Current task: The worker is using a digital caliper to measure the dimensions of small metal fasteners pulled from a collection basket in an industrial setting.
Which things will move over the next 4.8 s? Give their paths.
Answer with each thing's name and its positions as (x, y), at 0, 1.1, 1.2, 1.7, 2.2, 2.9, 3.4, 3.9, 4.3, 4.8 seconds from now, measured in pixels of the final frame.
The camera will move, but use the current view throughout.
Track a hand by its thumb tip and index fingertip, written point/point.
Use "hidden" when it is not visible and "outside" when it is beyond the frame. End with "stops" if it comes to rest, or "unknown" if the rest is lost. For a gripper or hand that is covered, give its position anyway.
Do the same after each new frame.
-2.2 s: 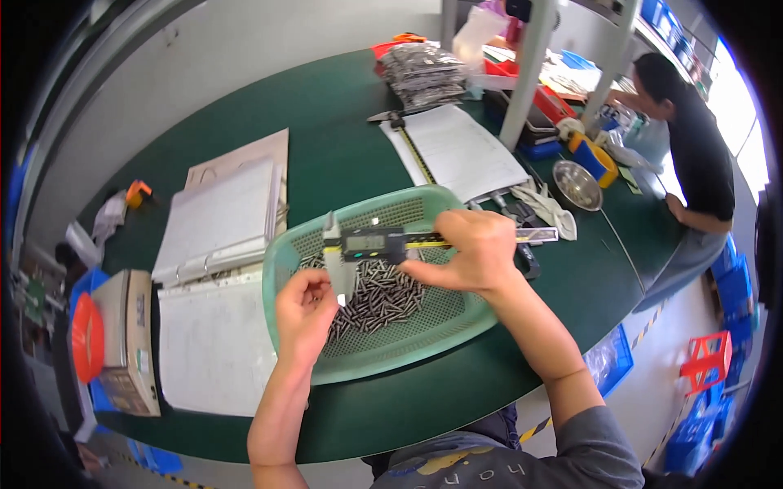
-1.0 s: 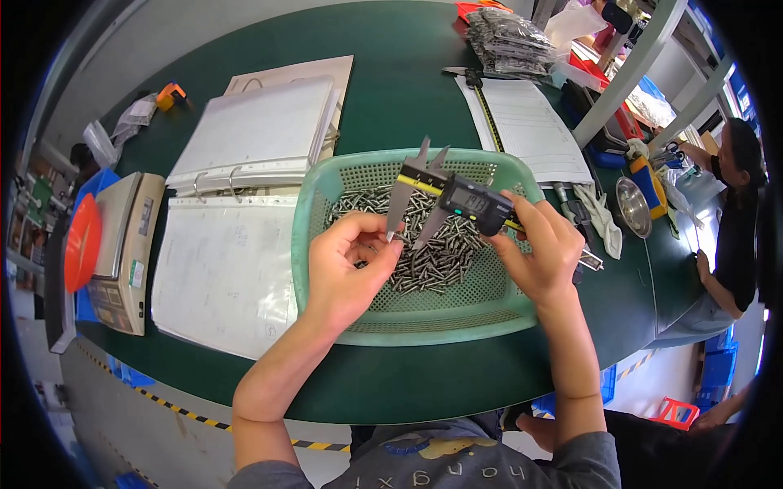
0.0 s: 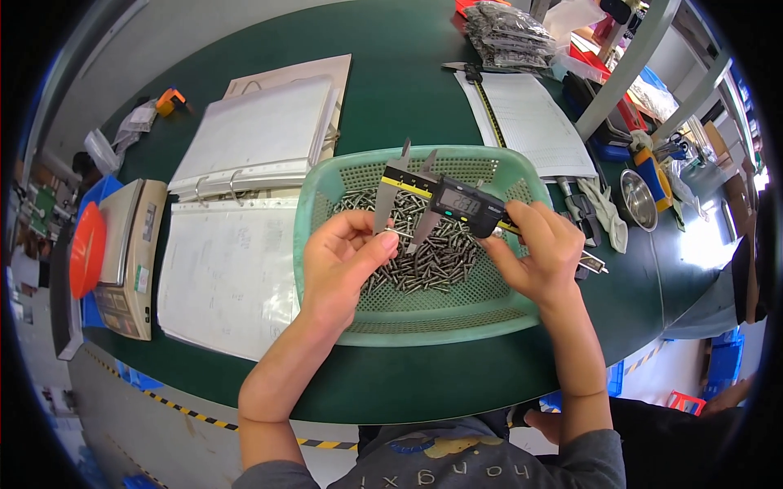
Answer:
digital caliper: (480, 210) (454, 208) (452, 207) (440, 205) (438, 212) (488, 180) (487, 181) (491, 197) (488, 201) (480, 206)
small metal fastener: (399, 232) (348, 219) (348, 219) (338, 219) (334, 223) hidden hidden hidden hidden hidden
left hand: (393, 238)/(386, 224) (336, 221)/(337, 209) (338, 222)/(336, 208) (332, 223)/(328, 211) (326, 221)/(325, 220) (367, 231)/(372, 225) (372, 230)/(382, 222) (394, 222)/(392, 204) (393, 222)/(389, 207) (391, 223)/(389, 210)
right hand: (492, 237)/(510, 210) (457, 237)/(483, 214) unknown

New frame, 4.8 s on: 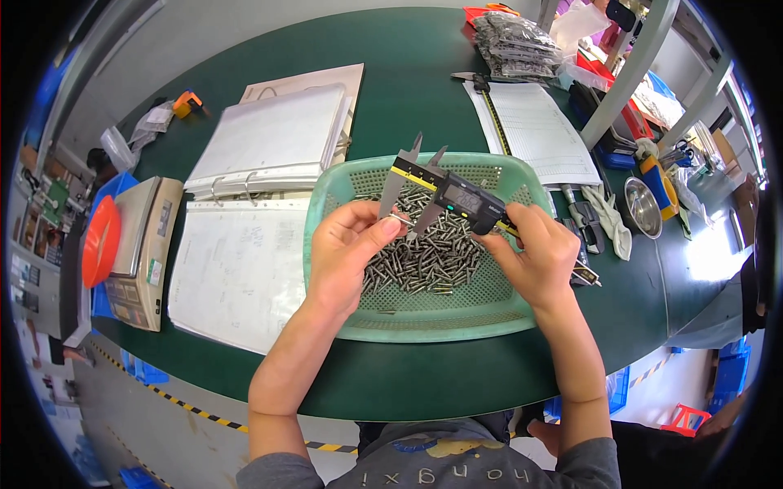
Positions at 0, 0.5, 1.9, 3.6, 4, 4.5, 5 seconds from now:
digital caliper: (481, 209) (435, 206) (453, 191) (486, 215) (486, 218) (490, 199) (485, 197)
left hand: (394, 223)/(393, 211) (351, 224)/(348, 212) (337, 243)/(335, 231) (396, 235)/(376, 198) (395, 236)/(376, 200) (391, 248)/(379, 215) (380, 219)/(374, 219)
right hand: (486, 236)/(509, 214) (449, 243)/(472, 211) (457, 226)/(479, 195) (492, 241)/(505, 207) (482, 248)/(509, 225) (492, 231)/(510, 205) (491, 224)/(509, 200)

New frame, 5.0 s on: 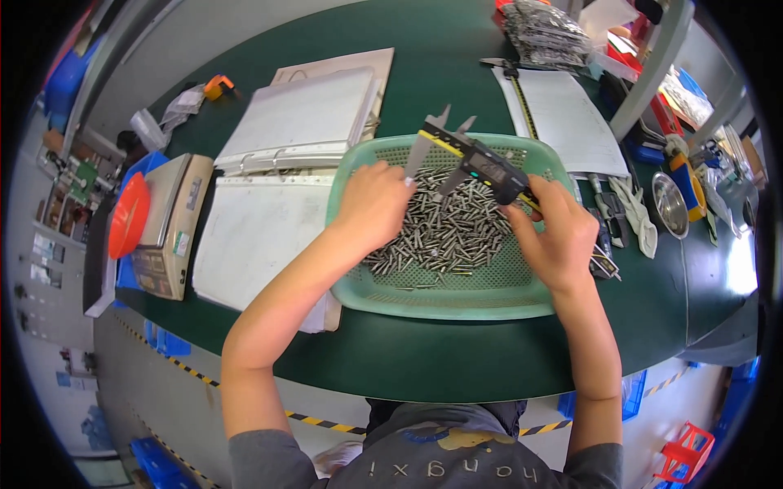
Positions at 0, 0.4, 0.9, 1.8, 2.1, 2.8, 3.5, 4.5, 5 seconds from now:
digital caliper: (504, 180) (518, 178) (570, 148) (568, 167) (561, 170) (560, 174) (585, 180) (490, 195) (491, 190)
small metal fastener: hidden hidden hidden (457, 196) (450, 200) (456, 201) hidden (395, 215) (395, 201)
left hand: (403, 198)/(397, 199) (417, 204)/(419, 200) (449, 213)/(444, 207) (449, 208)/(444, 201) (450, 208)/(441, 200) (453, 211)/(442, 204) (459, 211)/(449, 205) (392, 218)/(388, 203) (389, 205)/(386, 192)
right hand: (510, 207)/(528, 183) (524, 205)/(536, 177) (574, 181)/(581, 153) (573, 195)/(581, 168) (569, 197)/(577, 169) (571, 194)/(574, 167) (593, 202)/(601, 173) (500, 223)/(517, 182) (494, 221)/(513, 177)

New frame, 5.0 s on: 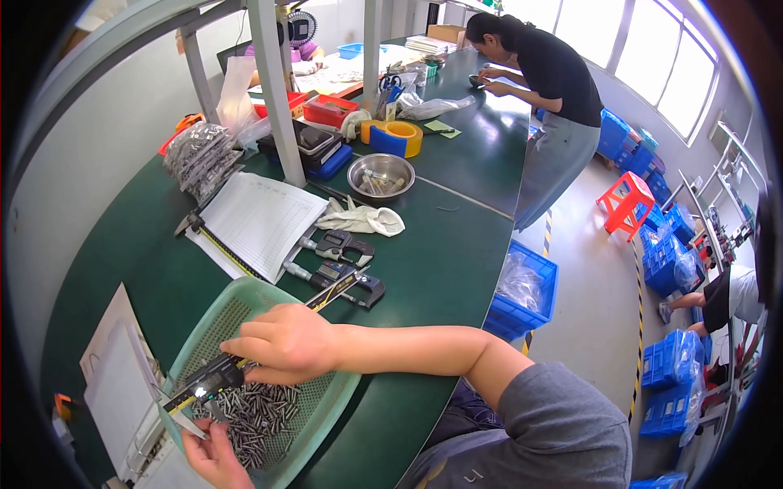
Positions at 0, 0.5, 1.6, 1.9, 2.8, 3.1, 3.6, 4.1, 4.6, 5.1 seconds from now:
digital caliper: (228, 370) (241, 345) (246, 359) (245, 362) (190, 396) (197, 374) (229, 359) (315, 322) hidden hidden
small metal fastener: (210, 422) (221, 415) (226, 421) (226, 421) (213, 425) (208, 421) (213, 427) hidden hidden hidden
left hand: (210, 428)/(200, 421) (225, 422)/(209, 416) (228, 430)/(216, 421) (226, 429)/(219, 418) (207, 431)/(211, 417) (209, 430)/(201, 415) (215, 435)/(202, 423) (182, 451)/(174, 437) unknown
right hand: (255, 380)/(227, 348) (270, 351)/(237, 326) (270, 370)/(258, 343) (270, 369)/(253, 343) (220, 428)/(230, 425) (225, 396)/(230, 376) (255, 370)/(230, 346) (216, 382)/(222, 364) (203, 391)/(195, 366) (198, 379)/(200, 357)

